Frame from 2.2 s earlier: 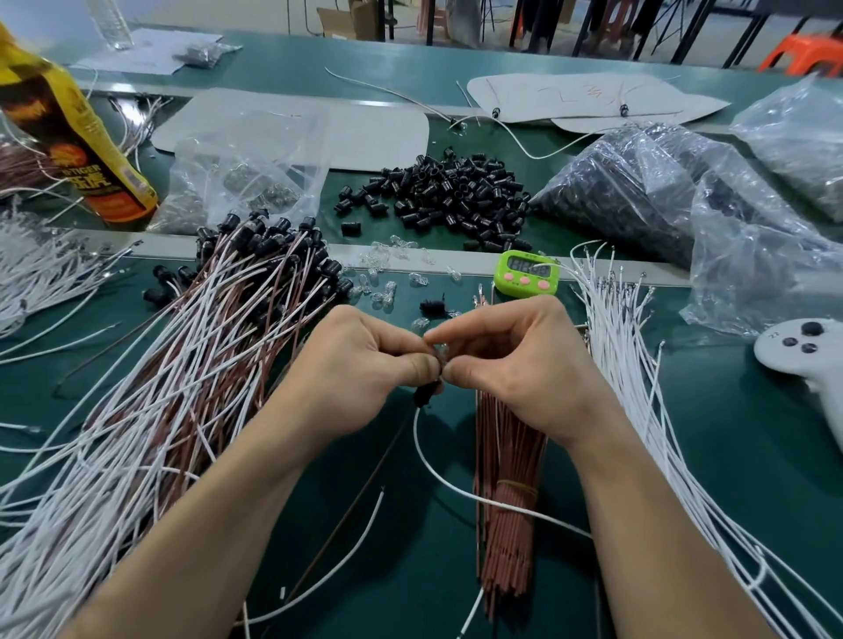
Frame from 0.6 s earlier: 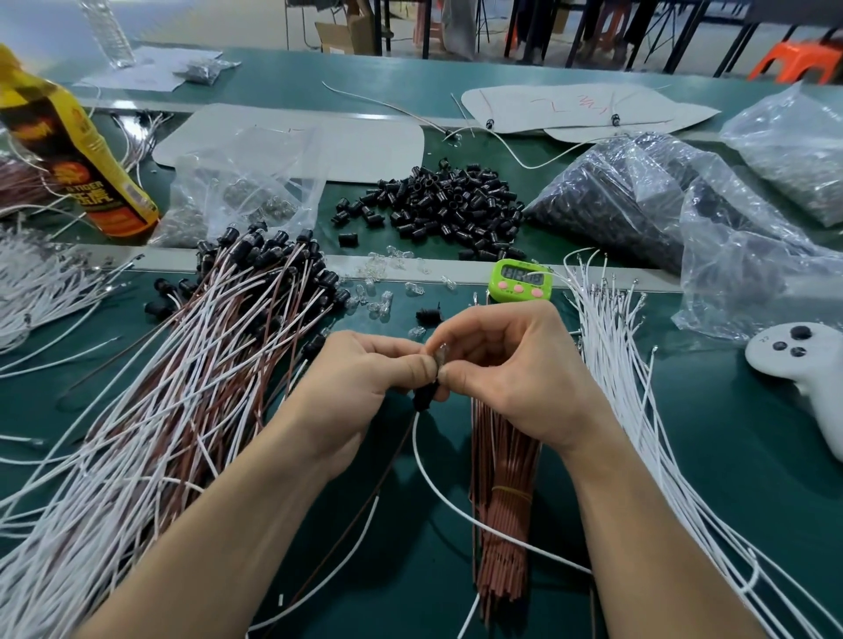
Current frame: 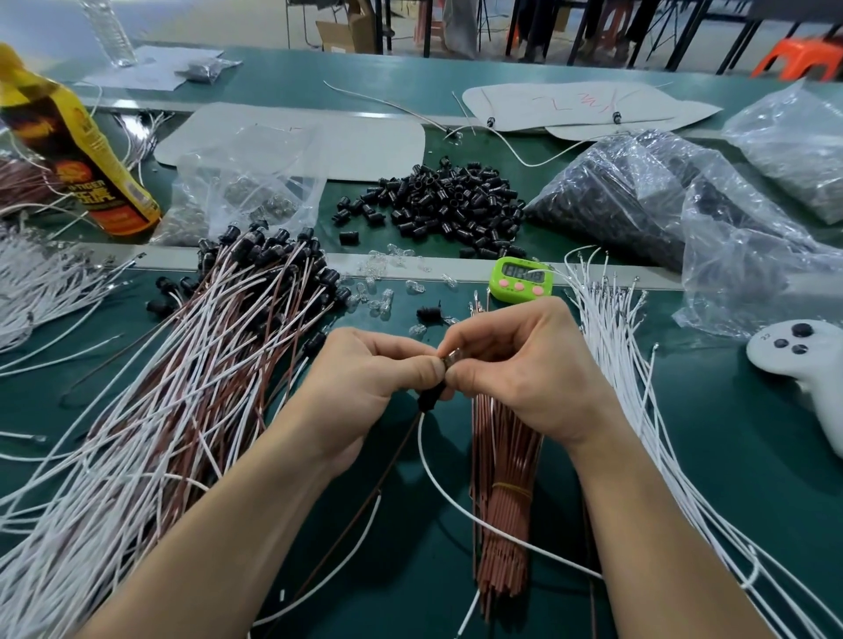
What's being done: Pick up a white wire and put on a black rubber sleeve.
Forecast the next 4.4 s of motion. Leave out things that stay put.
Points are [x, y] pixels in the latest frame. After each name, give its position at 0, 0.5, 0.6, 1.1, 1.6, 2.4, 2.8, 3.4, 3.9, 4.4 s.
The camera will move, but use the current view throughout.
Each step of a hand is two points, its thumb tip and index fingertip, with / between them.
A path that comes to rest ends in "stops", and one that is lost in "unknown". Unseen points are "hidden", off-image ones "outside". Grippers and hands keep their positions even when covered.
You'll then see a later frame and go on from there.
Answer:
white and brown wire assembly with black sleeve and bulb: [429, 395] [436, 394] [436, 392] [418, 362] [413, 356] [415, 391] [418, 384] [439, 366] [438, 357] [440, 357]
left hand: [439, 376]/[448, 377] [447, 370]/[457, 372] [444, 369]/[455, 372] [430, 335]/[435, 330] [421, 324]/[428, 321] [428, 364]/[436, 354] [430, 357]/[445, 358] [437, 387]/[442, 367] [443, 377]/[448, 358] [444, 379]/[445, 358]
right hand: [443, 372]/[435, 356] [453, 372]/[442, 356] [451, 370]/[441, 353] [427, 346]/[428, 341] [421, 336]/[424, 334] [429, 367]/[425, 333] [439, 364]/[431, 347] [450, 363]/[443, 344] [459, 348]/[441, 334] [451, 350]/[439, 330]

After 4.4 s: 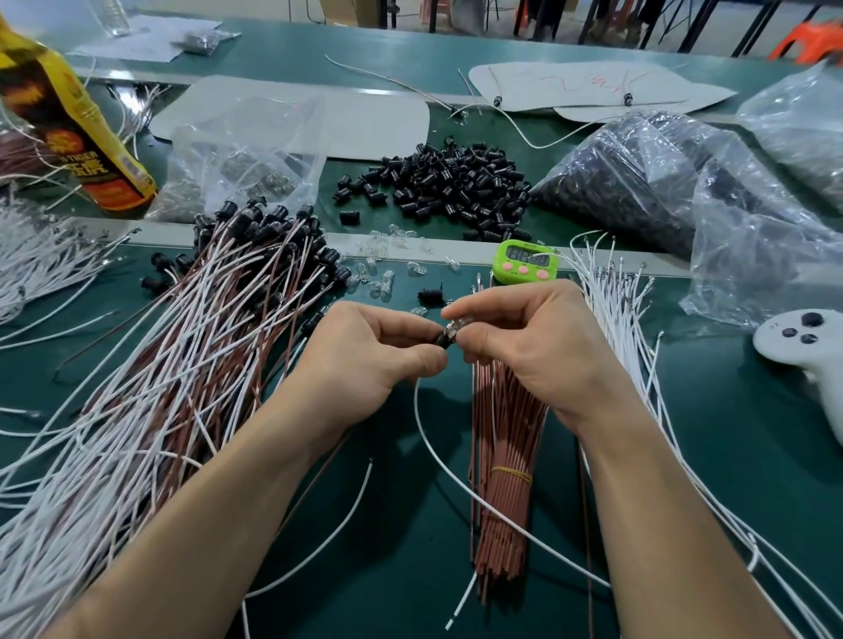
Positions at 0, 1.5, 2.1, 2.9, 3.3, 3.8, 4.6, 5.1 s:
white and brown wire assembly with black sleeve and bulb: [443, 340] [447, 330] [449, 323] [445, 316] [442, 315] [439, 308] [434, 304] [440, 312]
left hand: [446, 362]/[447, 341] [438, 340]/[456, 336] [439, 339]/[453, 324] [436, 330]/[452, 310] [436, 330]/[453, 300] [436, 319]/[451, 293] [433, 321]/[446, 299] [442, 319]/[449, 309]
right hand: [454, 333]/[442, 312] [455, 328]/[433, 305] [468, 312]/[443, 305] [462, 316]/[433, 301] [460, 313]/[432, 298] [461, 294]/[408, 294] [458, 287]/[405, 289] [450, 294]/[419, 294]

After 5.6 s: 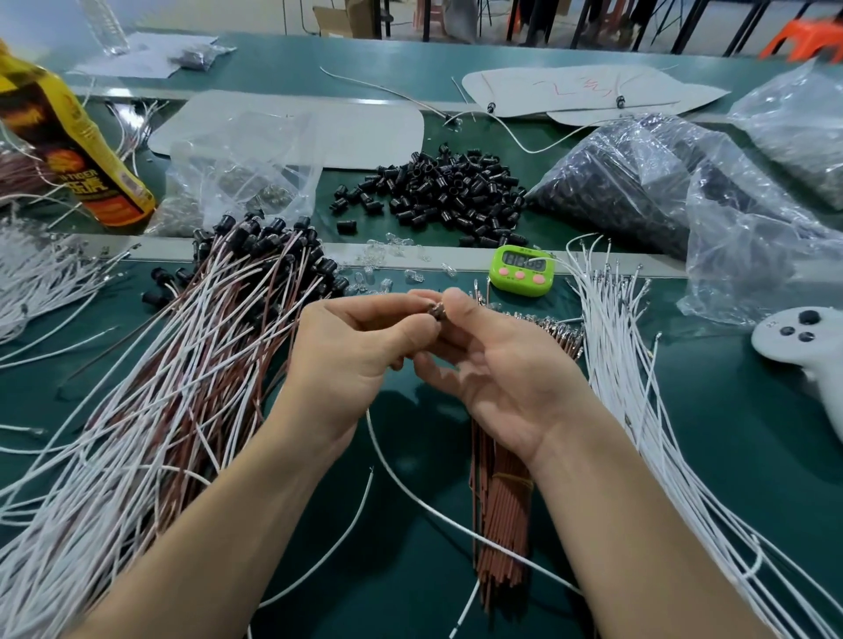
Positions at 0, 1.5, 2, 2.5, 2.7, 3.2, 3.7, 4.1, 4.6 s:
white and brown wire assembly with black sleeve and bulb: [436, 314] [418, 311] [423, 318] [417, 316] [412, 309] [404, 310] [411, 302] [402, 288] [278, 238]
left hand: [438, 327]/[440, 308] [420, 319]/[416, 285] [424, 316]/[437, 300] [411, 306]/[423, 295] [425, 321]/[426, 277] [410, 310]/[393, 259] [407, 306]/[410, 291] [399, 292]/[406, 271] [240, 167]/[282, 198]
right hand: [442, 295]/[409, 304] [425, 308]/[413, 349] [433, 304]/[413, 355] [424, 325]/[415, 357] [428, 320]/[417, 357] [412, 324]/[406, 364] [420, 319]/[411, 355] [410, 311]/[389, 335] [296, 285]/[266, 319]

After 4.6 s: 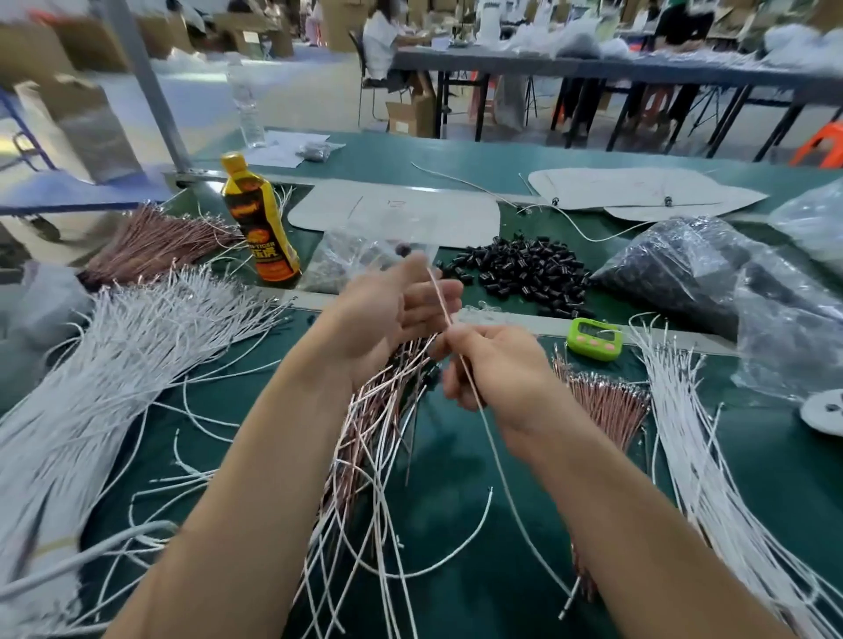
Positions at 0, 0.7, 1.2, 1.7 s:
white and brown wire assembly with black sleeve and bulb: [441, 306] [355, 391] hidden hidden
left hand: [422, 260]/[440, 279] [376, 316]/[370, 298] [511, 366]/[511, 335] [520, 357]/[522, 354]
right hand: [448, 338]/[436, 359] [494, 378]/[495, 395] [556, 409]/[569, 396] [553, 383]/[576, 387]

